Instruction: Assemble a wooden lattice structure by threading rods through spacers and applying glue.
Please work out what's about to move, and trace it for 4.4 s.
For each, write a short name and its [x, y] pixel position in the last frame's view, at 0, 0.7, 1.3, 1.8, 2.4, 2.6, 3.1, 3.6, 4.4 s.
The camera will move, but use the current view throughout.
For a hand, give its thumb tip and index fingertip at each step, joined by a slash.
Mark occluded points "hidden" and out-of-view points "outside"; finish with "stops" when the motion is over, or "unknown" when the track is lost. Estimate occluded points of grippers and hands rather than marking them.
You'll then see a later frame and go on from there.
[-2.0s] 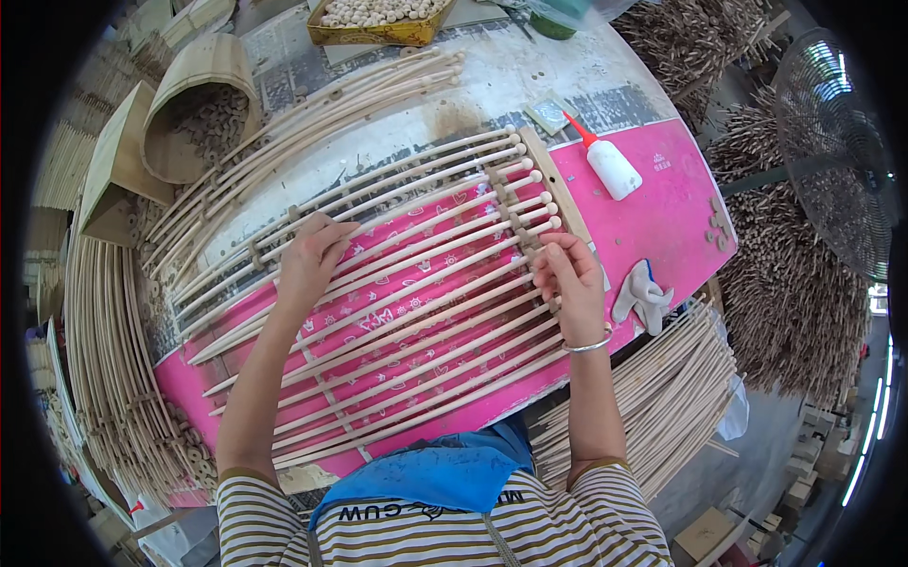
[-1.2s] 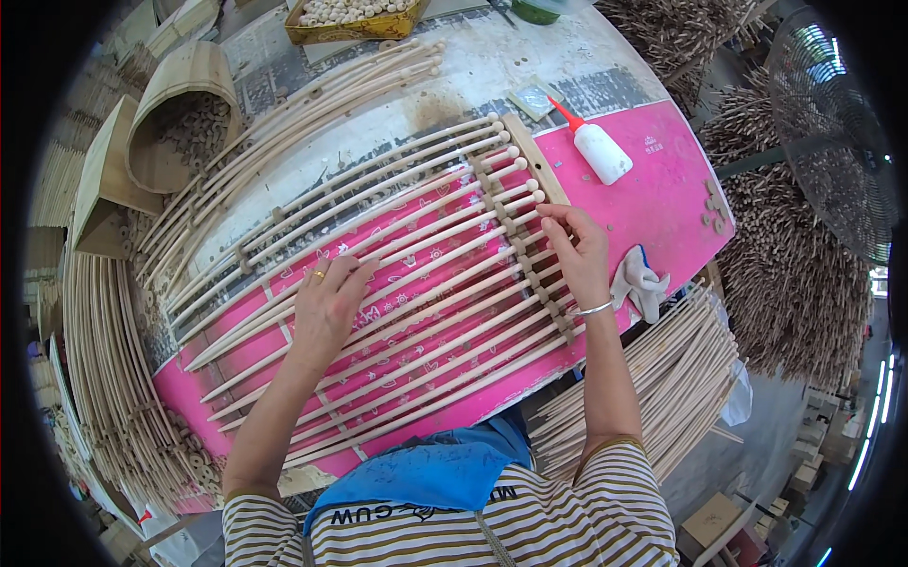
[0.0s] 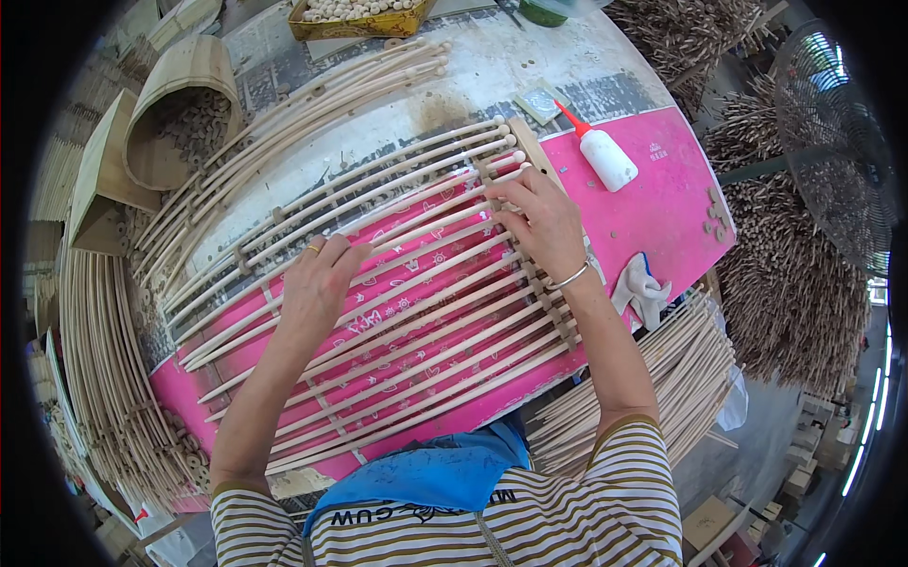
ball-tipped wooden rod with spacer: [340, 210] [340, 210] [328, 214] [351, 305] [352, 334] [348, 344] [350, 350] [346, 348] [329, 239]
left hand: [345, 270]/[362, 247] [356, 262]/[372, 238] [281, 245]/[290, 228] [260, 371]/[241, 335] [299, 385]/[295, 362] [330, 371]/[324, 340] [310, 394]/[309, 369] [299, 394]/[300, 371] [311, 243]/[315, 224]
right hand: [501, 213]/[496, 192] [563, 217]/[565, 199] [526, 265]/[523, 249] [410, 264]/[387, 272] [389, 306]/[373, 314] [356, 341]/[339, 336] [421, 305]/[413, 291] [447, 282]/[441, 267] [474, 249]/[462, 248]

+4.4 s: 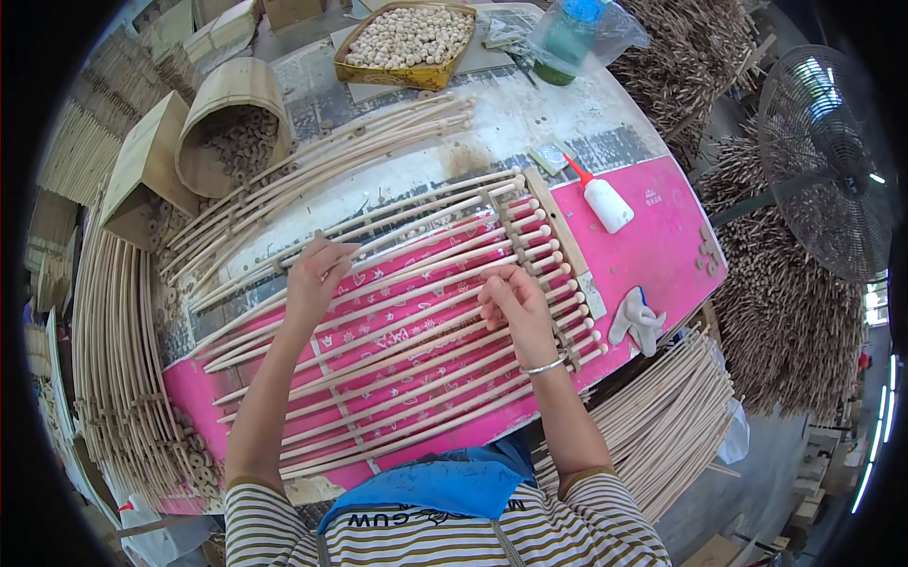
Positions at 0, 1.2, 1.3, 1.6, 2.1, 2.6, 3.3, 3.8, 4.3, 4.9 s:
ball-tipped wooden rod with spacer: [352, 234] [348, 234] [350, 243] [364, 319] [373, 374] [391, 376] [386, 379] [373, 326] [365, 247] [352, 251]
left hand: [347, 265]/[353, 249] [315, 262]/[332, 244] [315, 274]/[334, 254] [288, 374]/[278, 339] [350, 394]/[349, 376] [340, 416]/[345, 395] [333, 417]/[337, 400] [337, 348]/[343, 333] [356, 257]/[362, 244] [315, 248]/[323, 230]
right hand: [493, 277]/[483, 277] [456, 292]/[445, 280] [447, 286]/[435, 271] [446, 279]/[426, 290] [383, 352]/[371, 362] [447, 356]/[438, 337] [492, 332]/[485, 312] [520, 305]/[512, 298] [507, 309]/[498, 300] [489, 314]/[479, 307]

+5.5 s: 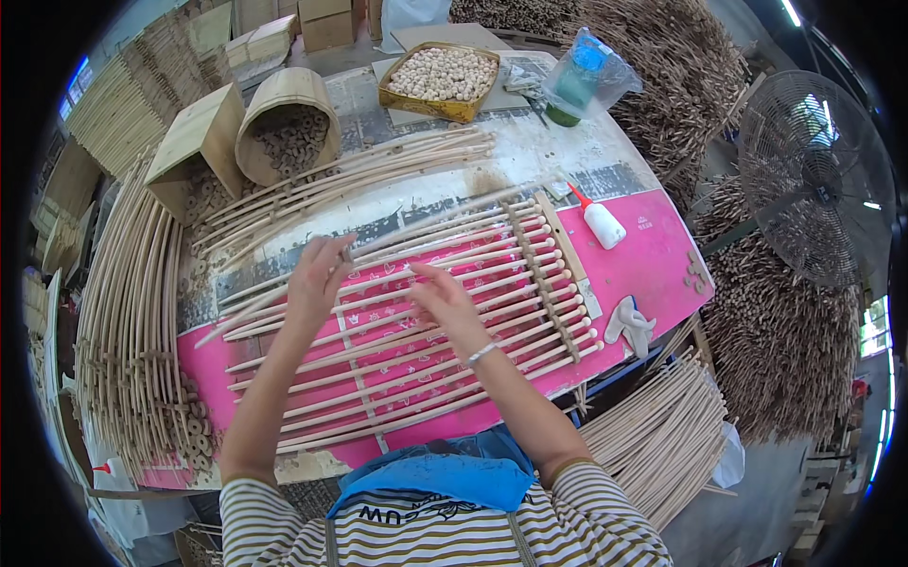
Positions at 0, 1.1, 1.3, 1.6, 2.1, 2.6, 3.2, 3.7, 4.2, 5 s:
white glue bottle with red nozzle: [603, 223] [603, 223] [603, 223] [603, 223] [603, 223] [603, 223] [606, 226] [487, 193] [289, 252] [288, 256]
ball-tipped wooden rod with spacer: [372, 248] [394, 334] [391, 336] [389, 335] [374, 291] [372, 247] [377, 249] [377, 249] hidden hidden
left hand: [345, 270]/[350, 246] [311, 381]/[317, 359] [307, 382]/[314, 363] [310, 376]/[316, 359] [313, 311]/[320, 298] [349, 246]/[358, 235] [371, 258]/[369, 232] [393, 250]/[379, 226] [388, 250]/[380, 230] [397, 251]/[393, 231]
right hand: [414, 288]/[408, 273] [480, 298]/[471, 285] [503, 293]/[492, 281] [510, 295]/[501, 292] [517, 277]/[509, 279] [523, 277]/[514, 275] [604, 236]/[617, 226] [492, 210]/[499, 183] [300, 264]/[283, 232] [301, 264]/[281, 239]

